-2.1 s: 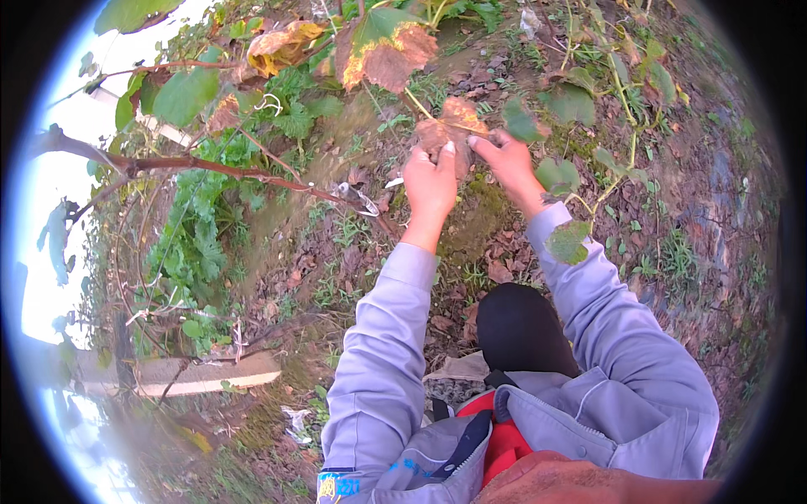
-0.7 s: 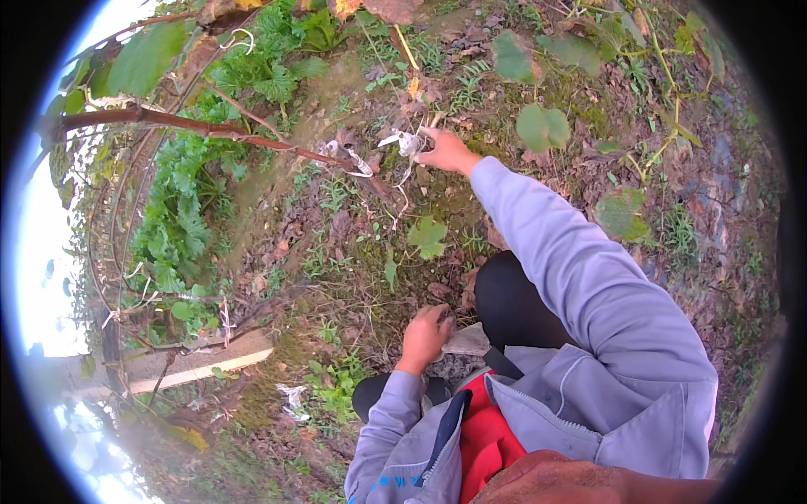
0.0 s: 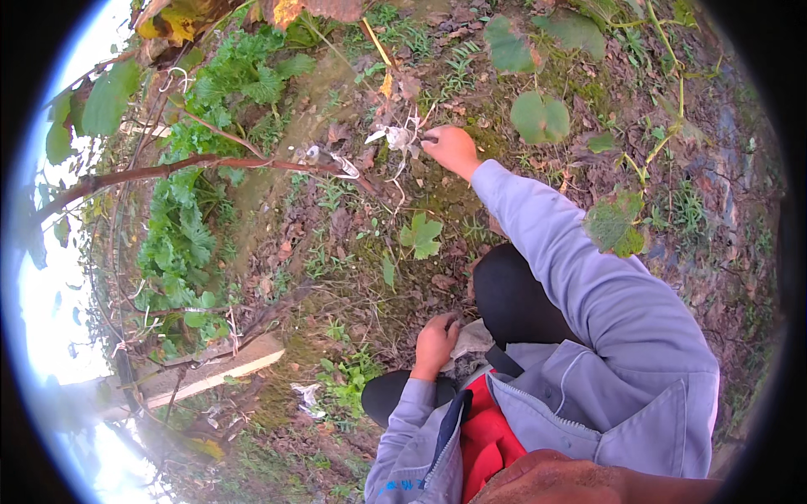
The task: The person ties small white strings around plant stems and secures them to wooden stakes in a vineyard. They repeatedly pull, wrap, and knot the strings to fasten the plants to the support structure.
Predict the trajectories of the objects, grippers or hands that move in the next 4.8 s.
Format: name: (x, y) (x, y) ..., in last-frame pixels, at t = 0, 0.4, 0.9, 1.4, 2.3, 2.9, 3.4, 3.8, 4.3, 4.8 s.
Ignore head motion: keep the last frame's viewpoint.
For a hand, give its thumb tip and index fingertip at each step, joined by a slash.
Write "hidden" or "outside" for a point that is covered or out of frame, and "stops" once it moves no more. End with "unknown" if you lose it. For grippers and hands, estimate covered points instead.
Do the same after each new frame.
white string: (343, 60) (356, 65) (353, 63) (357, 66) (398, 73) (418, 124) hidden hidden hidden hidden
left hand: (457, 325)/(454, 317) (455, 328)/(452, 319) (454, 328)/(451, 321) (451, 330)/(449, 323) (452, 329)/(449, 322) (456, 296)/(452, 285) (405, 361)/(394, 346) (413, 366)/(404, 361) (425, 415)/(413, 401) (433, 433)/(426, 423)
right hand: (426, 145)/(427, 141) (429, 129)/(435, 128) (432, 118)/(428, 123) (422, 111)/(421, 114) (456, 132)/(459, 156) (483, 231)/(494, 240) (463, 246)/(467, 238) (481, 239)/(488, 225) (515, 217)/(511, 208) (458, 374)/(458, 354)

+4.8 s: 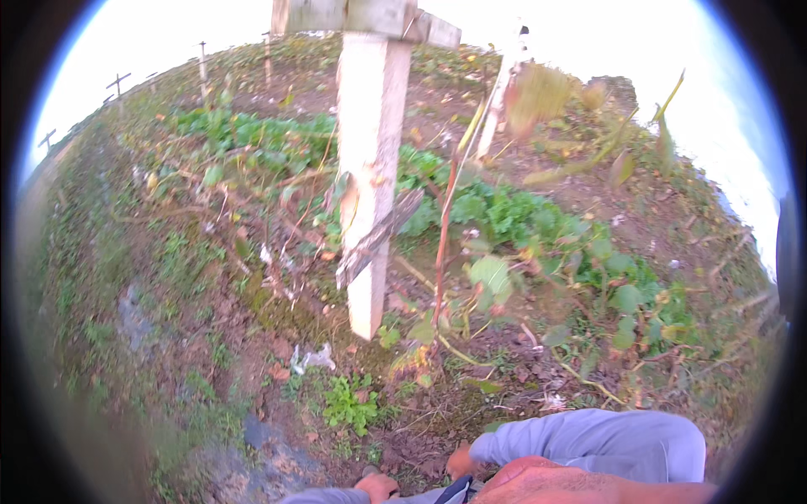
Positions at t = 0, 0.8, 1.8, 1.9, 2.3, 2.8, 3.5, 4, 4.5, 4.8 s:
white string: (469, 145) (469, 145) outside outside (443, 7) outside outside outside outside outside
left hand: (396, 487)/(397, 479) (322, 366)/(306, 355) outside outside unknown
right hand: (451, 482)/(456, 476) (589, 377)/(569, 368) outside unknown

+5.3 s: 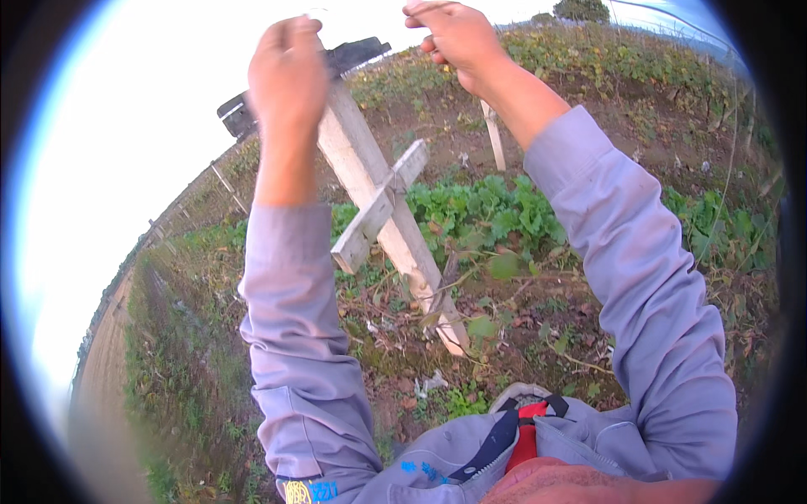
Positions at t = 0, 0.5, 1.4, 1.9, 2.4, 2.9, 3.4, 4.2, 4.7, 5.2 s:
white string: (359, 11) (487, 199) (494, 301) (514, 307) (635, 267) (513, 358) (506, 374) (510, 396) (459, 354) (387, 434)
left hand: (311, 21)/(306, 29) (480, 207)/(469, 205) (363, 366)/(358, 370) (356, 353)/(353, 355) (491, 294)/(480, 274) (476, 294)/(472, 290) (468, 336)/(477, 352) (464, 342)/(457, 336) (415, 287)/(421, 285) (48, 357)/(59, 381)
right hand: (414, 16)/(411, 20) (520, 237)/(515, 207) (617, 261)/(595, 277) (623, 276)/(601, 295) (692, 262)/(674, 262) (584, 386)/(577, 381) (555, 397)/(553, 391) (552, 412)/(555, 407) (548, 405)/(550, 402) (527, 425)/(524, 425)

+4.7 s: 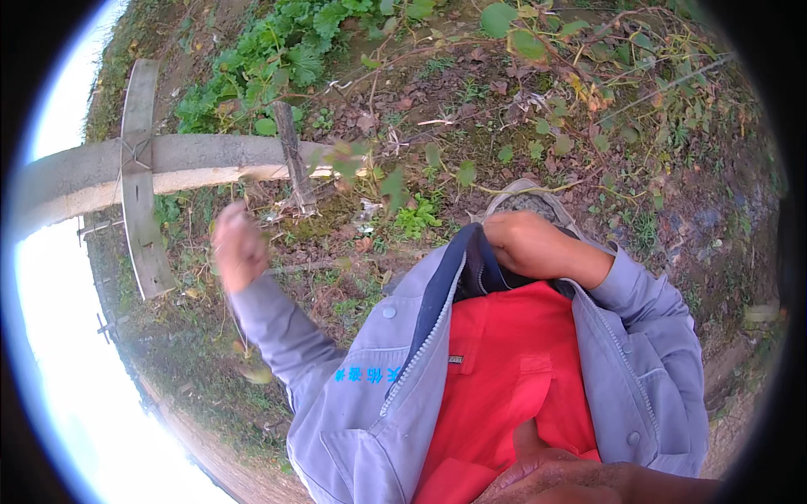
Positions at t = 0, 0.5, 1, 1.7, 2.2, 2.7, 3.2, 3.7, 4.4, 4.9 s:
white string: (334, 263) (330, 432) (447, 407) (459, 197) (492, 188) (500, 161) (489, 190) (500, 213) (483, 163) (506, 219)
left hand: (238, 218)/(242, 207) outside outside (441, 292)/(439, 296) (477, 188)/(485, 180) (502, 191)/(500, 181) (478, 215)/(475, 209) (490, 201)/(486, 195) (491, 199)/(490, 194) (476, 188)/(475, 182)
right hand: (489, 252)/(490, 246) (471, 317)/(468, 313) (534, 304)/(523, 312) (502, 180)/(490, 187) (511, 196)/(492, 198) (509, 160)/(482, 139) (503, 222)/(472, 209) (527, 237)/(488, 226) (520, 186)/(487, 169) (527, 229)/(505, 233)

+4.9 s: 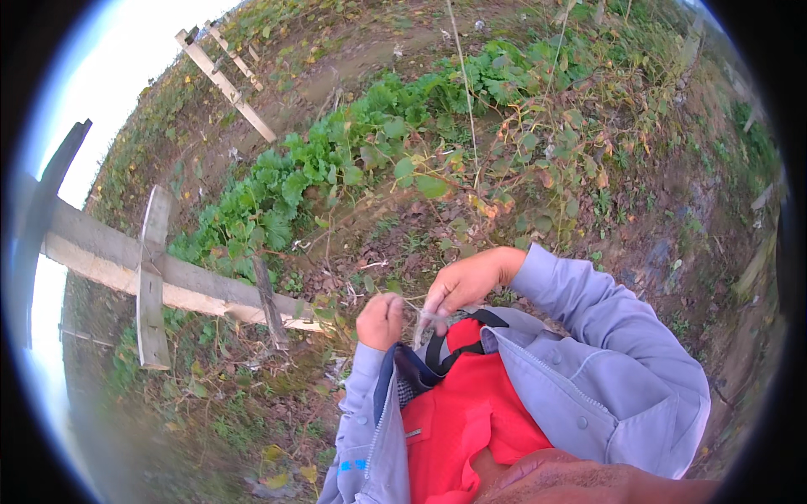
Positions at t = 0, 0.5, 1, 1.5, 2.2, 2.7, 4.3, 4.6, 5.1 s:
white string: (425, 315) (338, 214) (382, 274) (313, 214) (369, 278) (377, 291) (368, 296) (371, 289) (391, 288)
left hand: (398, 299)/(398, 296) (352, 259)/(361, 263) (344, 257)/(354, 259) (346, 262)/(353, 264) (353, 280)/(365, 270) (366, 293)/(368, 289) (360, 298)/(354, 290) (351, 301)/(350, 294) (386, 302)/(384, 297)
right hand: (439, 315)/(425, 326) (353, 217)/(332, 204) (388, 281)/(374, 292) (332, 228)/(317, 227) (384, 285)/(372, 294) (388, 289)/(379, 294) (375, 294)/(371, 292) (383, 289)/(380, 286) (398, 288)/(393, 283)

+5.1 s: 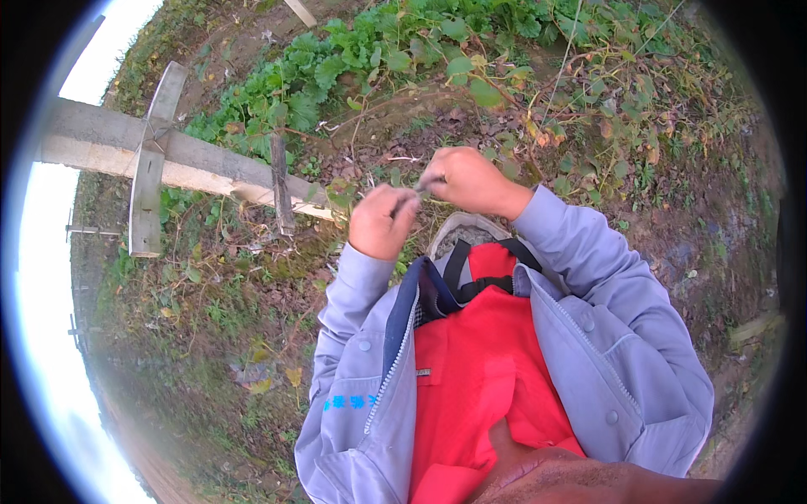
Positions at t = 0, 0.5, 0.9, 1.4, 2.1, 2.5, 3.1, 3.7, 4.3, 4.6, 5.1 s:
white string: (421, 188) (422, 204) (423, 207) (409, 185) (426, 184) (428, 196) (466, 226) hidden hidden hidden hidden
left hand: (412, 202)/(411, 196) (414, 198)/(412, 193) (416, 198)/(415, 192) (418, 194)/(417, 188) (427, 198)/(422, 194) (426, 195)/(432, 191) (466, 244)/(462, 239) (477, 250)/(474, 246) (485, 147)/(461, 126) (480, 67)/(447, 45) unknown
right hand: (430, 189)/(425, 183) (431, 196)/(428, 193) (432, 197)/(434, 193) (434, 186)/(438, 182) (441, 185)/(443, 182) (448, 197)/(429, 183) (496, 240)/(493, 229) (562, 244)/(552, 236) (607, 186)/(601, 189) (598, 155)/(592, 158) unknown

